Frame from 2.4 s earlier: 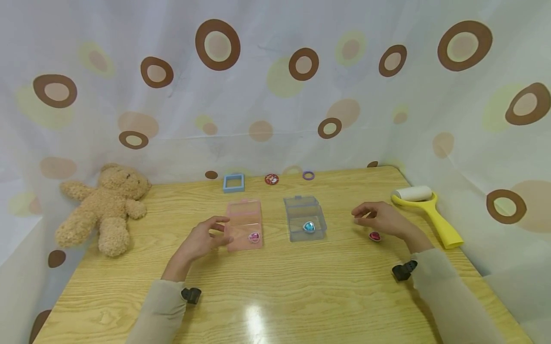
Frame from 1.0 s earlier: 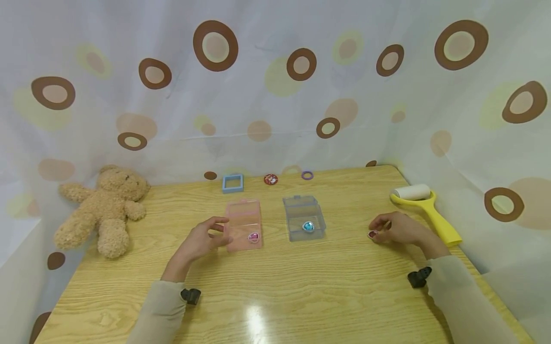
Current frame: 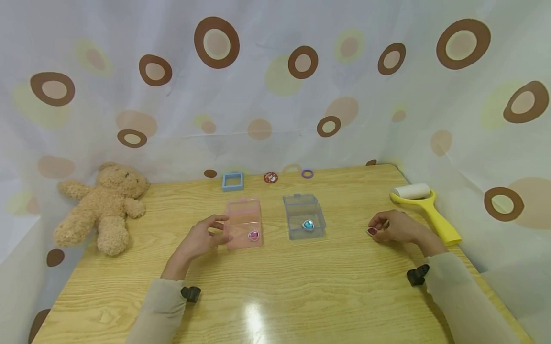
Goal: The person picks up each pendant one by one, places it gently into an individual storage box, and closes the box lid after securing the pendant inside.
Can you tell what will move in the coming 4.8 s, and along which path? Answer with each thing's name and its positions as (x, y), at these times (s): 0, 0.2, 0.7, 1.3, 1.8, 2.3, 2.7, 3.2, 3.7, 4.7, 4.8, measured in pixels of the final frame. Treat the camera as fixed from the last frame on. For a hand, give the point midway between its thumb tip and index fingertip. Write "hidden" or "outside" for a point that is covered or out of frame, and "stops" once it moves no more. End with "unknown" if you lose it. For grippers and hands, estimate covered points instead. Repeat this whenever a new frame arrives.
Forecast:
pink heart pendant: (373, 231) (371, 229) (364, 220) (350, 210) (334, 206) (314, 206) (301, 209) (285, 212) (271, 215) (250, 223) (250, 224)
right hand: (373, 230) (372, 229) (366, 220) (353, 211) (337, 207) (319, 208) (306, 211) (291, 213) (277, 215) (257, 224) (256, 225)

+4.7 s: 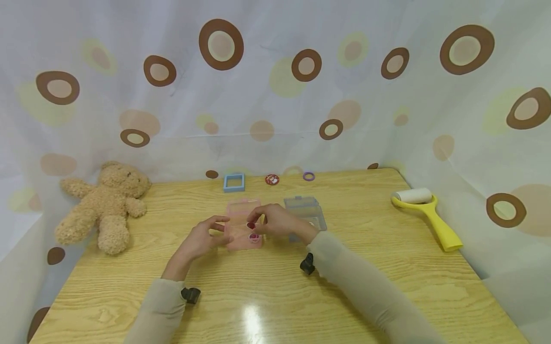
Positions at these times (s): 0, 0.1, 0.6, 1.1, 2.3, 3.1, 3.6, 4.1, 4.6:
pink heart pendant: (251, 225) (251, 226) (248, 230) (243, 235) stops
right hand: (258, 226) (257, 227) (255, 229) (253, 228) (261, 216) (263, 209) (261, 211) (262, 206) (263, 199)

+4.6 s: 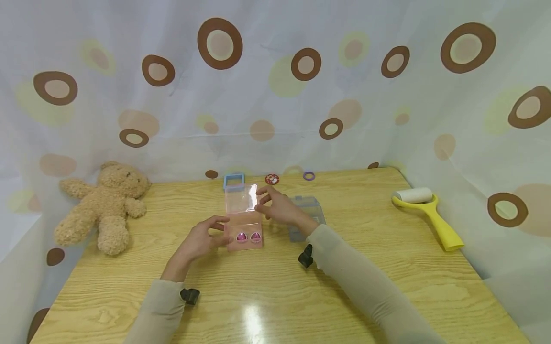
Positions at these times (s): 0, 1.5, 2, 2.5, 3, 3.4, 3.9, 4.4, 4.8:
pink translucent storage box: (244, 221) (243, 220) (242, 222) (242, 226) (241, 229) stops
right hand: (263, 199) (268, 192) (267, 195) (265, 201) (263, 206) (262, 207) (263, 212) (264, 219) (265, 222)

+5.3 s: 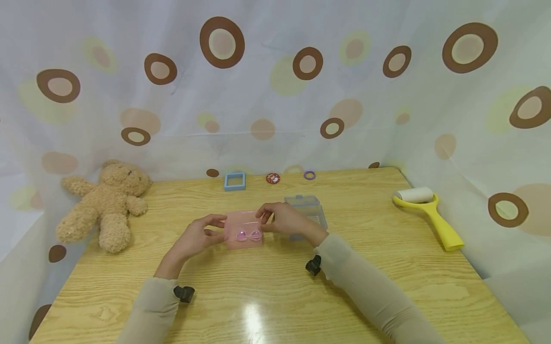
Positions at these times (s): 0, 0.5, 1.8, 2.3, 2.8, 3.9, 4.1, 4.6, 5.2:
left hand: (235, 224) (231, 216) (277, 211) (293, 216) (300, 219) stops
right hand: (266, 221) (273, 212) (314, 195) (321, 194) (322, 197) (322, 194) (322, 192) (325, 186) (327, 187)

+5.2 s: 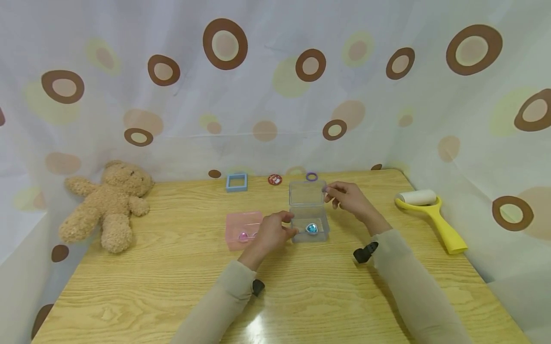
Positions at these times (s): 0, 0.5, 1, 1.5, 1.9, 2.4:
right hand: (329, 189) (329, 196) (328, 206) (327, 211) (328, 215) (327, 216)

